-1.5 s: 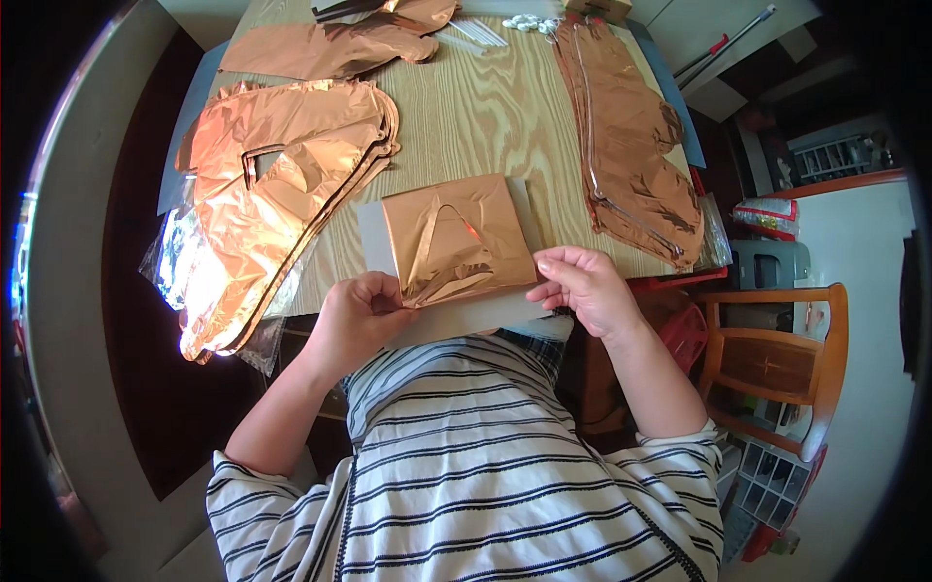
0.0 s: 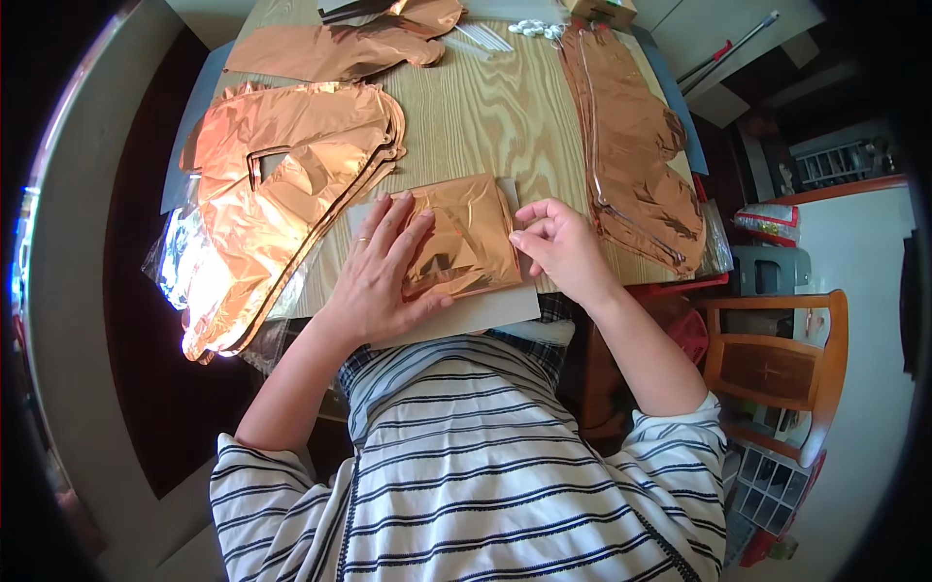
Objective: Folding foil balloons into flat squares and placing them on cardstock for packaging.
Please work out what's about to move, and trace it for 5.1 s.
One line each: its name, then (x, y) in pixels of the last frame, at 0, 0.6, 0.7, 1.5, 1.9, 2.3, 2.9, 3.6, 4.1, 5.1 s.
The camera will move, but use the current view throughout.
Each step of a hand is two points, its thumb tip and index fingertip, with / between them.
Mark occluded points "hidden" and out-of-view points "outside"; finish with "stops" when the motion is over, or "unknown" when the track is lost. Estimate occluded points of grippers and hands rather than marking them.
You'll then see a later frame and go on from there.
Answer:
copper foil letter A balloon: (457, 237) (447, 232) (450, 215) (470, 153) (477, 190) (485, 189) (490, 193) (494, 170) (493, 170) (489, 251)
gray cardstock sheet: (463, 310) (443, 296) (443, 296) (459, 281) (406, 199) (415, 197) (414, 195) (415, 201) (416, 199) (411, 222)
left hand: (445, 295)/(426, 213) (416, 260)/(396, 189) (391, 251)/(371, 191) (426, 299)/(411, 233) (430, 307)/(434, 240) (438, 296)/(431, 234) (442, 297)/(438, 243) (441, 293)/(440, 235) (438, 282)/(439, 220) (437, 319)/(423, 266)
right hand: (515, 239)/(518, 220) (510, 246)/(493, 229) (520, 215)/(504, 197) (537, 223)/(524, 209) (545, 282)/(531, 245) (551, 259)/(548, 258) (538, 270)/(544, 284) (550, 237)/(552, 251) (568, 230)/(564, 239) (545, 288)/(535, 304)

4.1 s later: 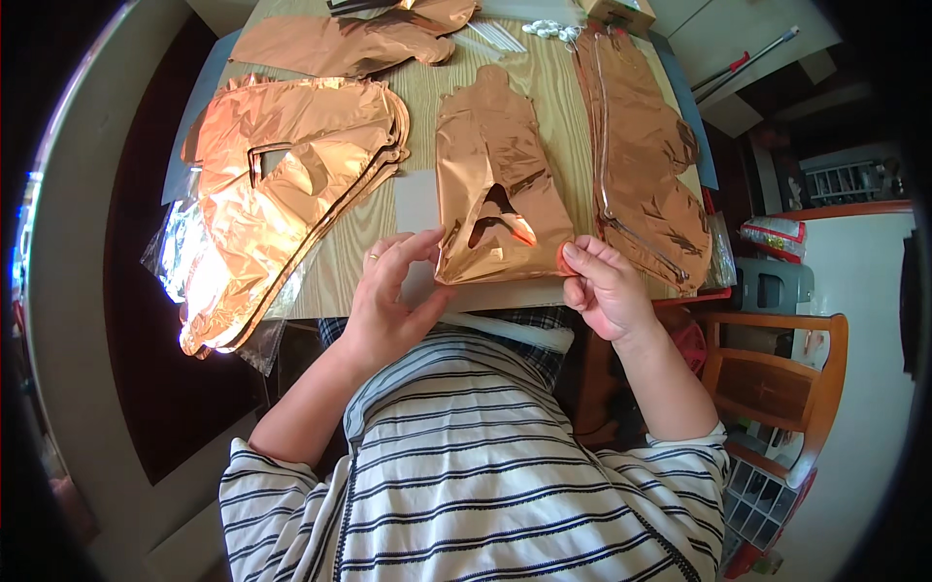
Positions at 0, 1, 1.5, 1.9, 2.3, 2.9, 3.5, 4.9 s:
copper foil letter A balloon: (498, 178) (490, 260) (484, 263) (480, 247) (484, 236) (490, 219) (494, 214) (498, 188)
gray cardstock sheet: (417, 207) (411, 230) (411, 230) (411, 230) (411, 230) (418, 231) (420, 234) (419, 207)
left hand: (436, 290)/(439, 229) (433, 327)/(422, 273) (448, 319)/(456, 281) (450, 317)/(453, 280) (446, 316)/(454, 289) (435, 311)/(445, 296) (433, 307)/(443, 295) (432, 292)/(450, 273)
right hand: (571, 244)/(567, 253) (544, 300)/(533, 315) (537, 314)/(537, 324) (530, 311)/(529, 284) (537, 305)/(535, 278) (538, 302)/(537, 283) (537, 301)/(537, 286) (554, 275)/(551, 256)

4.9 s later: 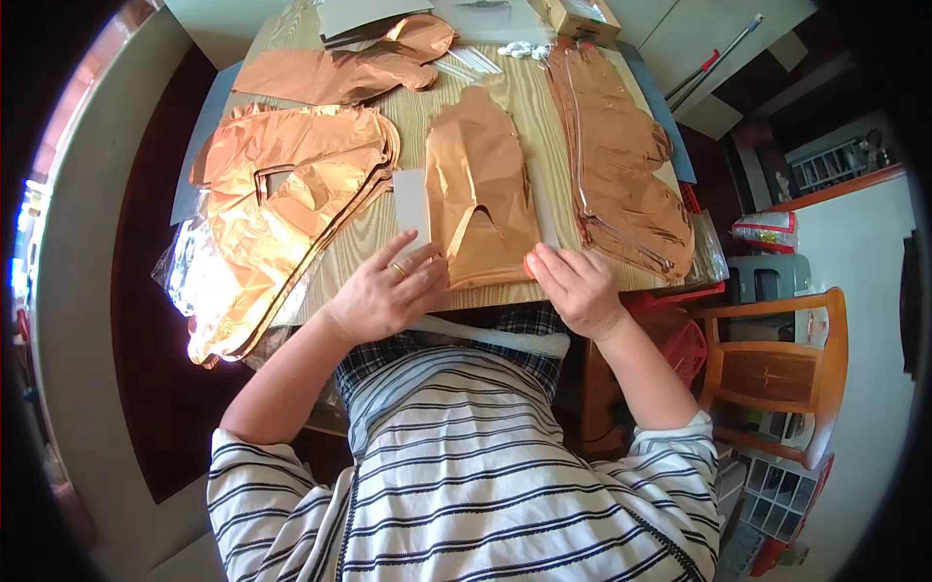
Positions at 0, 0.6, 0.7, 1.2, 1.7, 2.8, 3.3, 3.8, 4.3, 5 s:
copper foil letter A balloon: (482, 194) (472, 193) (469, 182) (476, 200) (473, 192) (471, 208) (464, 222) (479, 187) (495, 238) (488, 250)
gray cardstock sheet: (411, 208) (405, 194) (405, 194) (405, 194) (405, 194) (404, 226) (391, 245) (573, 194) (572, 192) (410, 237)
left hand: (428, 293)/(443, 274) (447, 281)/(460, 257) (495, 284)/(511, 248) (464, 170)/(475, 121) (488, 325)/(479, 244) (433, 315)/(436, 284) (407, 319)/(420, 301) (397, 252)/(413, 228) (402, 231)/(422, 207) (439, 314)/(455, 269)
right hand: (541, 271)/(536, 252) (465, 342)/(449, 286) (466, 343)/(449, 286) (468, 342)/(446, 282) (487, 332)/(486, 277) (557, 294)/(561, 283) (530, 327)/(546, 298) (527, 247)/(557, 200) (540, 252)/(531, 263) (545, 296)/(541, 320)

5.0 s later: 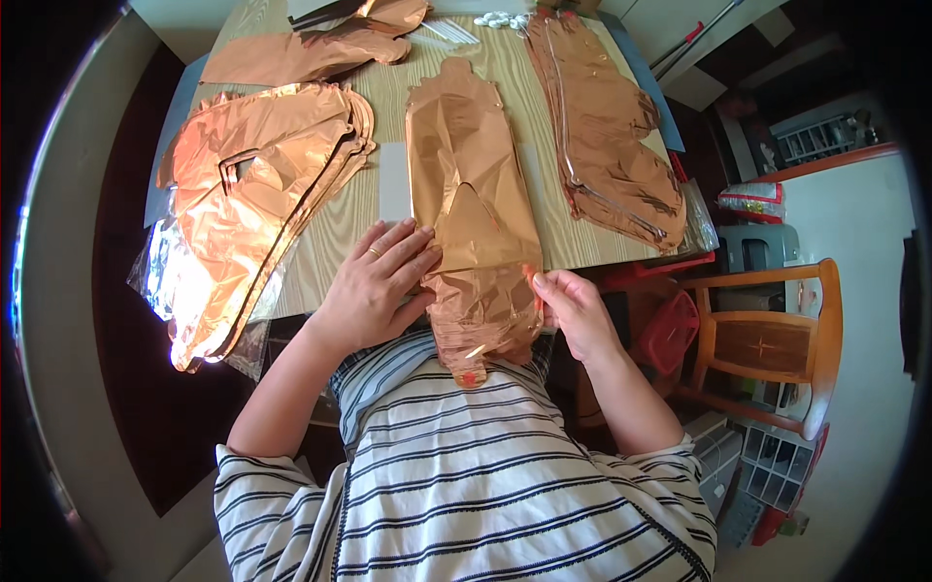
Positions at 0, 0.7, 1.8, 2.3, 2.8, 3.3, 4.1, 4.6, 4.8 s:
copper foil letter A balloon: (472, 226) (459, 240) (464, 239) (460, 239) (460, 239) (454, 238) (461, 207) (465, 193) (469, 191)
left hand: (424, 296)/(439, 247) (400, 301)/(424, 307) (417, 291)/(416, 299) (413, 295)/(411, 299) (414, 295)/(413, 299) (408, 293)/(405, 301) (413, 213)/(408, 230) (412, 201)/(402, 214) (412, 211)/(393, 197)
right hand: (535, 272)/(532, 297) (514, 287)/(506, 308) (525, 272)/(510, 290) (519, 276)/(511, 288) (523, 274)/(508, 285) (517, 273)/(504, 284) (513, 205)/(505, 219) (517, 192)/(524, 190) (521, 192)/(526, 196)

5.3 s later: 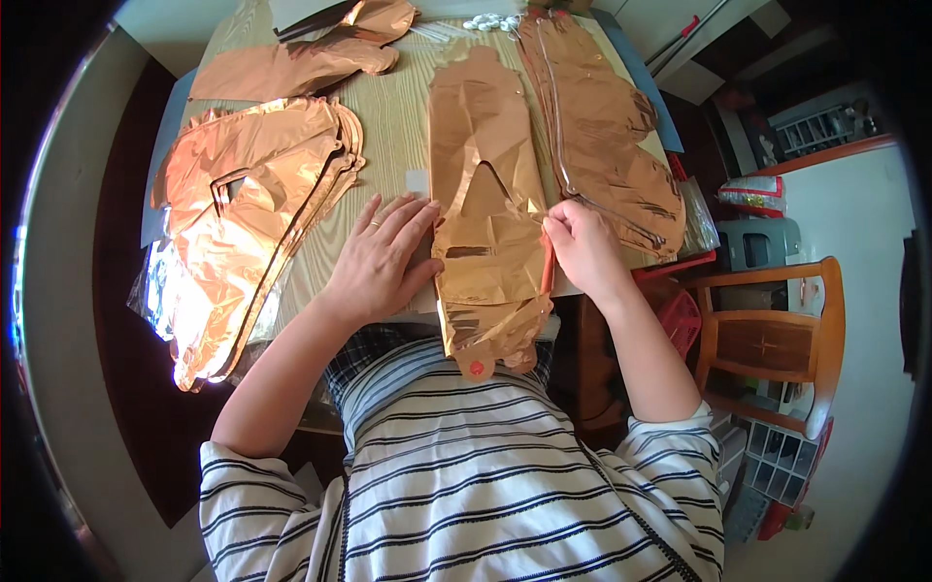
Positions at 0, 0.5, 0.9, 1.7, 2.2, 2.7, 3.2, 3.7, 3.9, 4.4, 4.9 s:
left hand: (436, 263)/(436, 204) (437, 266)/(444, 226) (436, 263)/(443, 223) (519, 223)/(537, 201) (486, 207)/(465, 138) (488, 267)/(450, 197) (489, 270)/(452, 198) stops
right hand: (545, 223)/(548, 220) (530, 238)/(530, 216) (472, 296)/(464, 245) (470, 302)/(461, 249) (518, 265)/(526, 229) (537, 200)/(540, 209) (533, 190)/(535, 197) (538, 213)/(538, 197) (539, 210)/(544, 192) (544, 221)/(547, 197) (553, 226)/(561, 198)

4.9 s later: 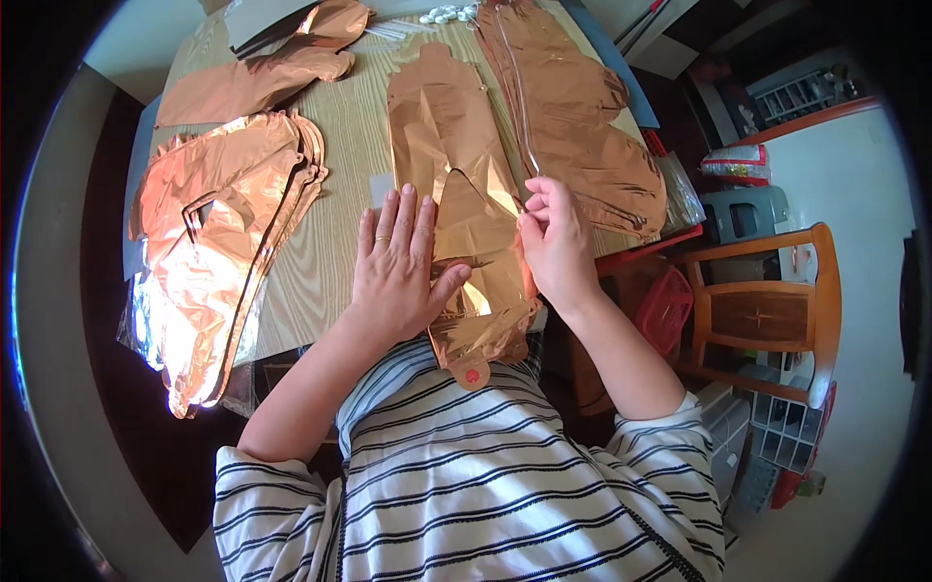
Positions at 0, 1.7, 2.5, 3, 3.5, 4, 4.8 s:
copper foil letter A balloon: (466, 218) (466, 207) (456, 234) (459, 231) (456, 206) stops
gray cardstock sheet: (382, 189) (382, 189) (382, 189) (382, 189) (389, 228) (390, 224) (389, 236)
left hand: (465, 267)/(424, 198) (455, 200)/(470, 167) (434, 292)/(434, 273) (431, 314)/(427, 296) (425, 311)/(426, 295) (425, 316)/(427, 297) (417, 319)/(424, 311)
right hand: (526, 216)/(531, 186) (527, 242)/(527, 222) (518, 272)/(514, 248) (523, 291)/(515, 259) (524, 277)/(516, 260) (516, 288)/(505, 268) (521, 289)/(517, 275)

